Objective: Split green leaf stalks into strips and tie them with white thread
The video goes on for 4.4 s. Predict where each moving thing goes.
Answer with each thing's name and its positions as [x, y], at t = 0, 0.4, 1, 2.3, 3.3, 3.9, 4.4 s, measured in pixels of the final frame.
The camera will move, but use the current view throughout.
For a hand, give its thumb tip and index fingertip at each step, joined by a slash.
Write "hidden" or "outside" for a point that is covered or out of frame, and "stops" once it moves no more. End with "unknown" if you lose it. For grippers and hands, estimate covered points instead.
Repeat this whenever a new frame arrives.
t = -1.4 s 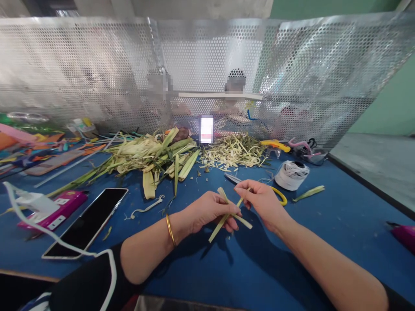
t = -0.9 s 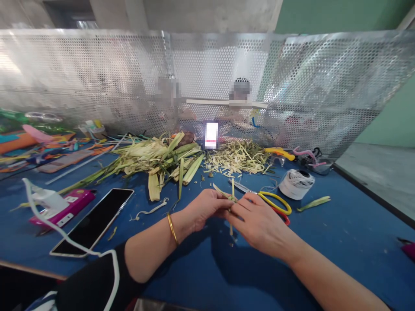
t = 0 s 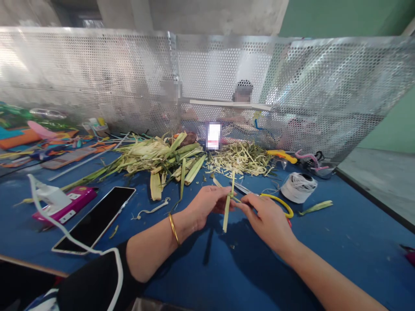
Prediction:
crossed, knotted pale green leaf strips: [230, 197] [232, 197] [236, 210] [230, 197] [234, 197] [238, 210] [238, 222]
left hand: [236, 190]/[236, 199] [240, 199]/[236, 200] [246, 208]/[244, 211] [234, 196]/[234, 195] [235, 193]/[238, 193] [242, 203]/[239, 216] [242, 210]/[241, 226]
right hand: [237, 205]/[241, 209] [241, 202]/[246, 216] [242, 196]/[243, 206] [237, 208]/[246, 224] [241, 202]/[240, 198] [250, 193]/[247, 191] [245, 202]/[241, 205]

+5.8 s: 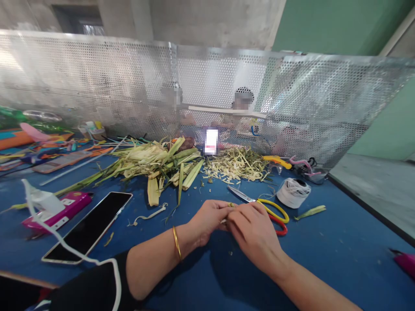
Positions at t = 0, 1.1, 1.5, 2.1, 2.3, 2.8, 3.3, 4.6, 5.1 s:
crossed, knotted pale green leaf strips: [230, 207] [231, 206] [238, 206] [234, 202] [232, 201] [229, 195] [235, 204] [235, 210] [235, 211]
left hand: [242, 212]/[245, 215] [235, 204]/[234, 203] [239, 211]/[243, 215] [241, 207]/[239, 212] [238, 204]/[236, 209] [232, 196]/[230, 200] [241, 207]/[239, 210] [236, 213]/[237, 217] [236, 215]/[240, 220]
right hand: [233, 217]/[231, 224] [239, 211]/[231, 213] [241, 204]/[245, 214] [239, 203]/[240, 212] [243, 207]/[237, 212] [236, 205]/[237, 215] [240, 203]/[237, 208] [238, 210]/[240, 213] [237, 210]/[236, 202]

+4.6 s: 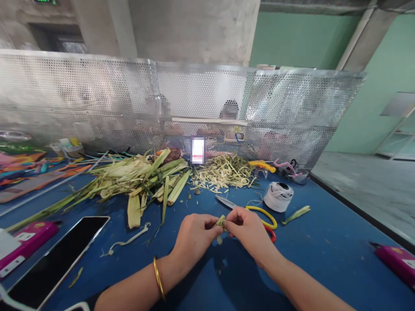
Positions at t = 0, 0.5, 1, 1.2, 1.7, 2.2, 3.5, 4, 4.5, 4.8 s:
crossed, knotted pale green leaf strips: [221, 224] [221, 224] [222, 226] [222, 224] [220, 219] [225, 238] [223, 227] [218, 218] [215, 221] [216, 222]
left hand: [222, 227]/[224, 230] [222, 229]/[227, 234] [224, 232]/[227, 239] [224, 229]/[225, 241] [224, 216]/[224, 228] [232, 235]/[228, 249] [230, 230]/[228, 239] [224, 229]/[223, 233] [226, 219]/[220, 230] [225, 218]/[219, 229]
right hand: [224, 223]/[227, 225] [222, 223]/[222, 215] [224, 223]/[226, 225] [223, 221]/[225, 222] [225, 219]/[224, 215] [221, 222]/[226, 228] [225, 217]/[230, 226] [216, 242]/[211, 239] [216, 247]/[208, 239] [215, 255]/[207, 248]

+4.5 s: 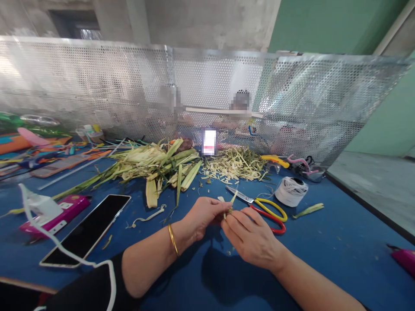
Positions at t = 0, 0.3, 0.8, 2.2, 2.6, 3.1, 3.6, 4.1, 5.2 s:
crossed, knotted pale green leaf strips: [228, 206] [229, 208] [230, 204] [233, 193] [229, 199] [229, 207] [234, 215] [234, 209] [231, 203]
left hand: [238, 206]/[232, 215] [238, 204]/[231, 214] [237, 205]/[236, 209] [240, 196]/[236, 199] [233, 196]/[229, 197] [237, 217]/[232, 225] [240, 212]/[238, 220] [241, 208]/[238, 215] [238, 203]/[235, 204]
right hand: [229, 229]/[221, 222] [228, 235]/[219, 229] [230, 228]/[221, 226] [235, 209]/[233, 221] [225, 211]/[227, 218] [235, 204]/[235, 211] [240, 198]/[239, 203] [236, 196]/[240, 208] [234, 219]/[224, 225]

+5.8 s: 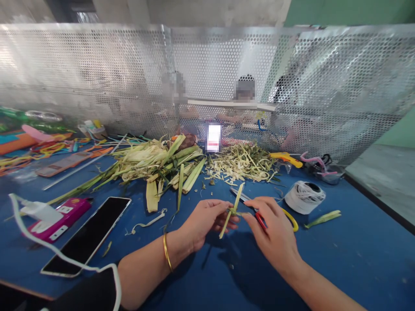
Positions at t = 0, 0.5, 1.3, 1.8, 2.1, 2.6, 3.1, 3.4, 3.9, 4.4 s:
crossed, knotted pale green leaf strips: [233, 212] [234, 212] [237, 218] [237, 218] [235, 217] [238, 221] [234, 216] [231, 215] [229, 214] [236, 213]
left hand: [234, 202]/[237, 210] [237, 212]/[230, 198] [240, 205]/[244, 215] [243, 214]/[246, 218] [239, 212]/[240, 215] [242, 220]/[240, 227] [238, 210]/[239, 219] [240, 213]/[237, 222] [228, 194]/[240, 217] [246, 215]/[237, 223]
right hand: [245, 216]/[242, 210] [235, 219]/[239, 233] [238, 217]/[230, 216] [237, 219]/[235, 230] [233, 220]/[231, 222] [244, 212]/[240, 214] [235, 220]/[235, 232] [238, 226]/[232, 232] [237, 220]/[236, 223] [237, 218]/[241, 231]

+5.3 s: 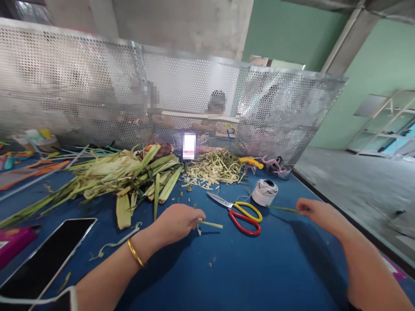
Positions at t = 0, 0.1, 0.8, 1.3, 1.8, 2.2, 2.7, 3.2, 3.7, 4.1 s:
crossed, knotted pale green leaf strips: [206, 223] [206, 222] [195, 234] stops
tapered green husk leaf: [289, 210] [291, 205] [198, 215] [205, 211] [212, 212] [208, 209] [207, 209] [208, 207] [209, 209] [204, 206]
left hand: [197, 220]/[205, 226] [200, 231]/[206, 219] [201, 201]/[194, 214] [210, 209]/[206, 217] [211, 216]/[208, 226] [208, 210]/[204, 220] [207, 209]/[202, 219] [209, 211]/[205, 217] [209, 214]/[210, 218] [209, 211]/[206, 218]
right hand: [299, 213]/[300, 215] [296, 208]/[298, 211] [204, 228]/[206, 228] [207, 217]/[211, 223] [202, 226]/[208, 224] [211, 218]/[210, 203] [209, 218]/[211, 220] [208, 214]/[214, 220] [211, 216]/[215, 220] [211, 215]/[216, 221]

